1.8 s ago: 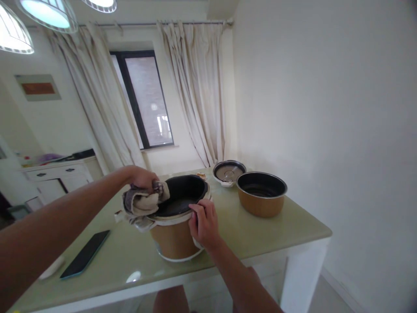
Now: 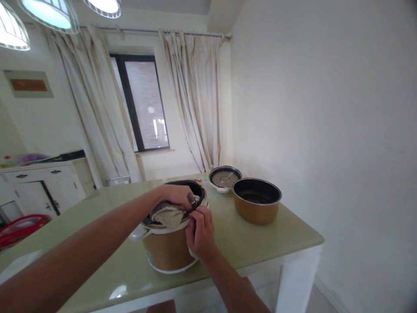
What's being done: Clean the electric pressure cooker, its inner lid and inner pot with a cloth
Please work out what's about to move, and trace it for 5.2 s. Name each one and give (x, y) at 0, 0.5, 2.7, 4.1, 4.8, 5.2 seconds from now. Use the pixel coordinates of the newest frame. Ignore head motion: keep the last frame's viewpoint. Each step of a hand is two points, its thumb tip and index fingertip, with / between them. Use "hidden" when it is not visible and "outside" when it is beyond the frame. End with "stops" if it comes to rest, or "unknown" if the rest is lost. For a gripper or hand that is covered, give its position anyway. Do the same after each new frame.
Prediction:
beige and grey cloth: (169, 213) (187, 197) hidden (185, 203) (186, 201) (187, 200)
left hand: (187, 209)/(187, 208) (198, 180)/(199, 177) unknown

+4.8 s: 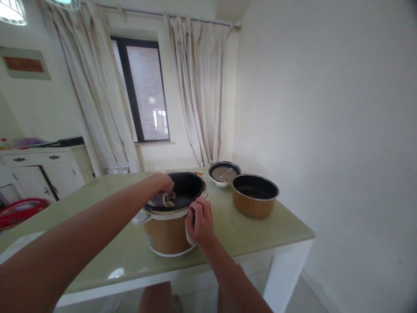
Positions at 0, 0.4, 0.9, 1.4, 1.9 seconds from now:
beige and grey cloth: (187, 192) (188, 192) (128, 188) (124, 224) (112, 226)
right hand: (192, 212)/(188, 207) (191, 212)/(188, 207) (190, 212)/(187, 203) (219, 207)/(223, 196) (252, 204)/(256, 203)

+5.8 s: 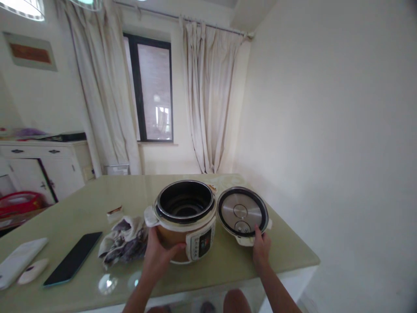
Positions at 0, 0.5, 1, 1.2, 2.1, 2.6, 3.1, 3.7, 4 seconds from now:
gold and white pressure cooker body: (186, 231) (189, 214) stops
round pressure cooker lid: (244, 215) (259, 220) (254, 240) (244, 230) (255, 177) (187, 177) (189, 189) (190, 189) (189, 192)
left hand: (181, 240)/(161, 218) (171, 234)/(162, 223) (218, 223)/(217, 212) (211, 216)/(209, 209) (202, 177)/(205, 171) (158, 164)/(166, 169) (160, 191)/(158, 187) (172, 198)/(164, 190) (162, 195)/(161, 189)
right hand: (256, 225)/(253, 231) (268, 237)/(266, 238) unknown

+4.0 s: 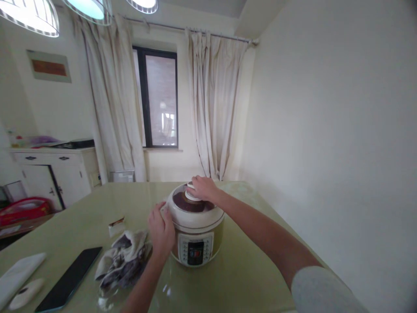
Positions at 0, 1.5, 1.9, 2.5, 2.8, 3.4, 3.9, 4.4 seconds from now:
gold and white pressure cooker body: (197, 241) (193, 257) (217, 238) (244, 216) stops
round pressure cooker lid: (195, 204) (192, 214) (215, 203) (245, 188) stops
left hand: (167, 209)/(165, 201) (180, 270)/(156, 243) unknown

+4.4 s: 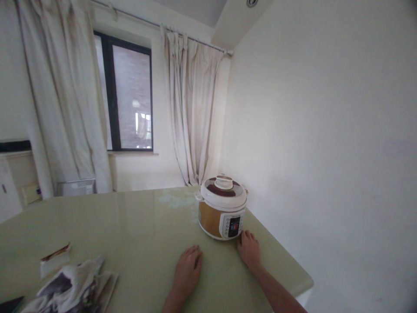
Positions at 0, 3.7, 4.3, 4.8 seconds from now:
gold and white pressure cooker body: (222, 219) (221, 223) (197, 266) (196, 264)
beige and grey cloth: (73, 288) (73, 288) (73, 288) (80, 276)
round pressure cooker lid: (223, 191) (221, 194) (198, 218) (198, 216)
left hand: (197, 257)/(202, 253) (190, 197)/(191, 195) (156, 234)/(156, 225) (121, 279)/(119, 263)
right hand: (241, 240)/(240, 236) (253, 191)/(245, 192) (241, 220)/(233, 211) (226, 251)/(223, 245)

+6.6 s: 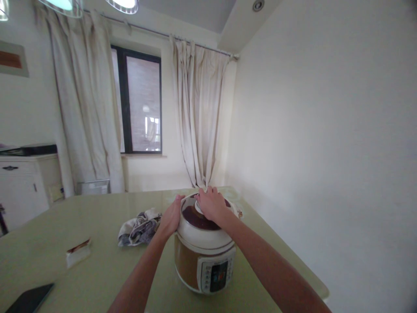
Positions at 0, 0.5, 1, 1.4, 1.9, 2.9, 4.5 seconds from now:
beige and grey cloth: (139, 229) (139, 229) (139, 229) (139, 229) (139, 229) (139, 229) (167, 246)
left hand: (179, 195)/(186, 198) (180, 197)/(186, 199) (181, 198)/(187, 198) (181, 198)/(187, 199) (177, 197)/(183, 196) (179, 197)/(186, 198) (166, 237)/(164, 224)
right hand: (196, 196)/(201, 194) (191, 200)/(199, 193) (194, 205)/(198, 198) (196, 203)/(200, 198) (195, 204)/(201, 198) (193, 200)/(202, 194) (182, 287)/(205, 234)

